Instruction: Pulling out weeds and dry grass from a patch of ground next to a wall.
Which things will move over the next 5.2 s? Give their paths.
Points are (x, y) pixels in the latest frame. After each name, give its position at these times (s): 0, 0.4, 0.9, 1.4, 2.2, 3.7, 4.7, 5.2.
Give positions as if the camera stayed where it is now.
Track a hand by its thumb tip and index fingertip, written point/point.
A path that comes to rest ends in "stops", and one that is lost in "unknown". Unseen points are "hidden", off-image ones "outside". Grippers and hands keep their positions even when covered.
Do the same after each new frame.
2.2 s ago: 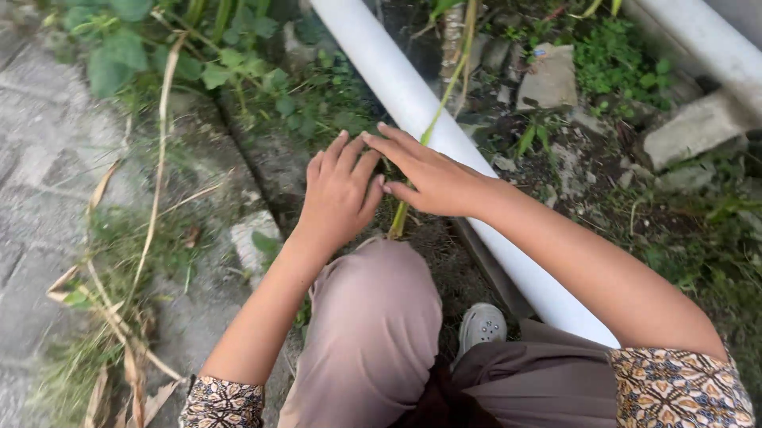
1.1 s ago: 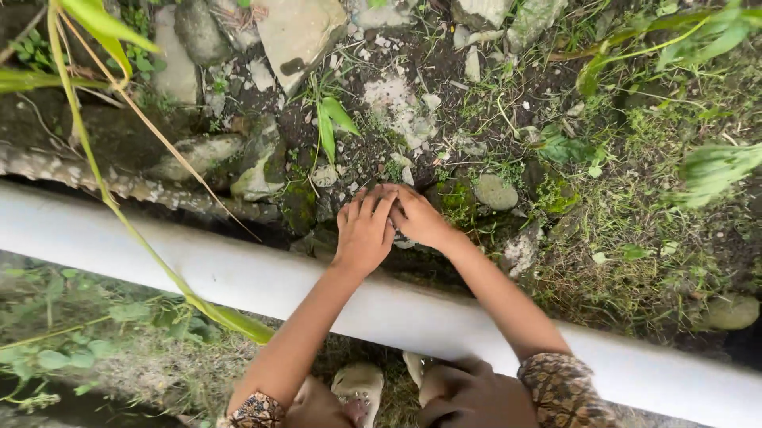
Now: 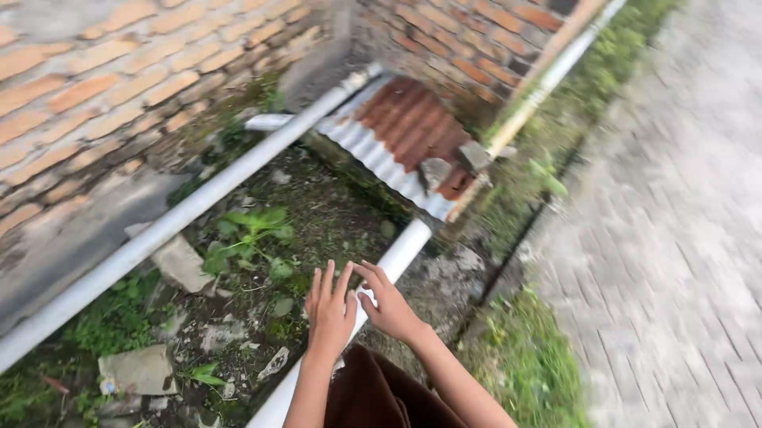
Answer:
left hand: (351, 294)/(350, 265) (420, 354)/(425, 320) (448, 345)/(453, 312) (572, 298)/(584, 279) (694, 265)/(716, 256) outside (637, 86)/(632, 83) (556, 109)/(552, 105)
right hand: (360, 297)/(354, 264) (423, 363)/(430, 325) (454, 351)/(461, 313) (580, 305)/(589, 282) (708, 270)/(714, 258) outside (643, 107)/(632, 110) (551, 133)/(543, 131)

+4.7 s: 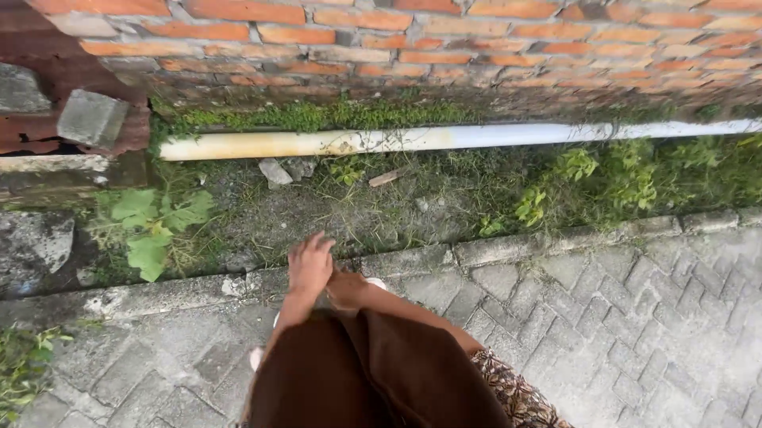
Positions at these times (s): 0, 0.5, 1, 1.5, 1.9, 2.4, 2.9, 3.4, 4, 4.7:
bunch of green weeds and dry grass: (348, 171) (348, 171) (348, 171) (348, 171) (348, 171) (348, 171) (368, 188) (373, 187) (380, 178) (405, 205)
left hand: (327, 254)/(331, 241) (332, 187)/(332, 177) (319, 222)/(328, 209) (341, 237)/(345, 224) (337, 235)/(341, 224) (328, 236)/(330, 226) (330, 239)/(331, 228) (329, 233)/(331, 223) (327, 237)/(329, 228) (332, 227)/(333, 218)
right hand: (332, 295)/(328, 283) (356, 217)/(351, 206) (359, 226)/(349, 222) (373, 210)/(358, 201) (383, 218)/(387, 219) (357, 222)/(347, 225) (358, 205)/(361, 202) (366, 232)/(355, 231) (372, 191)/(372, 185) (403, 208)/(401, 200)

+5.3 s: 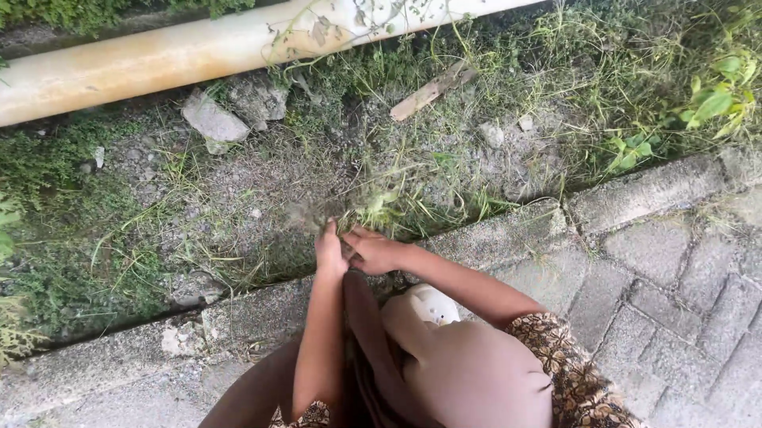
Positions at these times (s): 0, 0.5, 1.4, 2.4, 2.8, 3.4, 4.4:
bunch of green weeds and dry grass: (355, 212) (364, 230) (394, 227) (389, 210) (390, 210) (408, 246) (383, 239)
left hand: (331, 218)/(339, 219) (341, 227)/(347, 232) (383, 205)/(392, 215) (403, 224)/(396, 213) (393, 220)/(388, 219) (414, 253)/(409, 246) (376, 232)/(380, 236)
right hand: (353, 259)/(345, 230) (390, 195)/(415, 186) (395, 201)/(403, 210) (406, 167)/(425, 161) (424, 174)/(424, 171) (442, 154)/(436, 154) (392, 258)/(387, 243)

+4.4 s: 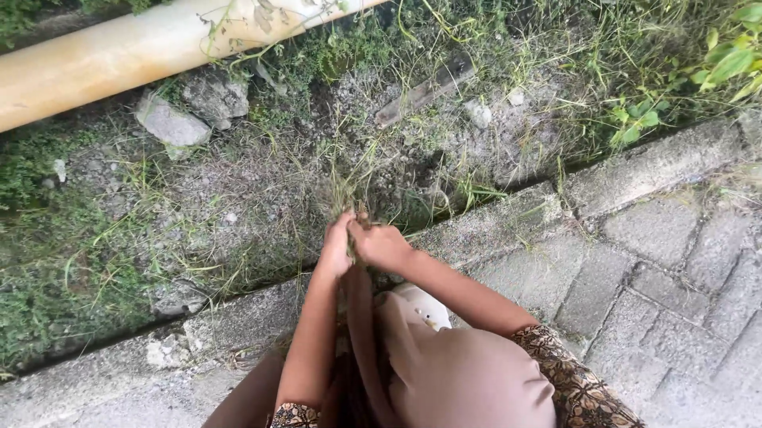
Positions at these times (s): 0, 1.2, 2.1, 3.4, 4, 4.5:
bunch of green weeds and dry grass: (351, 220) (328, 226) (331, 232) (337, 251) (289, 271) (242, 246)
left hand: (346, 212)/(354, 216) (335, 232)/(318, 228) (319, 214)/(322, 216) (324, 228)/(328, 237) (279, 259)/(274, 257) (230, 230)/(224, 231)
right hand: (361, 240)/(355, 224) (453, 180)/(462, 167) (421, 168)/(415, 176) (371, 204)/(368, 208) (415, 210)/(427, 192) (432, 220)/(433, 216)

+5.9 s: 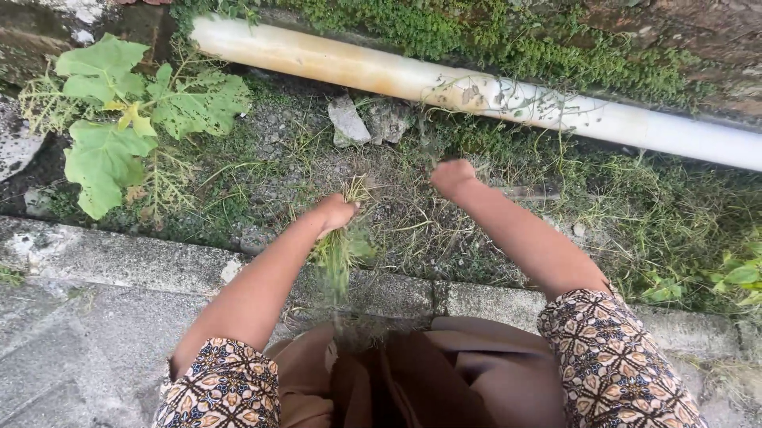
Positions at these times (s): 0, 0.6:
bunch of green weeds and dry grass: (343, 235) (374, 212)
left hand: (358, 206)/(347, 211) (375, 173)/(366, 186)
right hand: (439, 181)/(435, 172) (419, 224)/(421, 222)

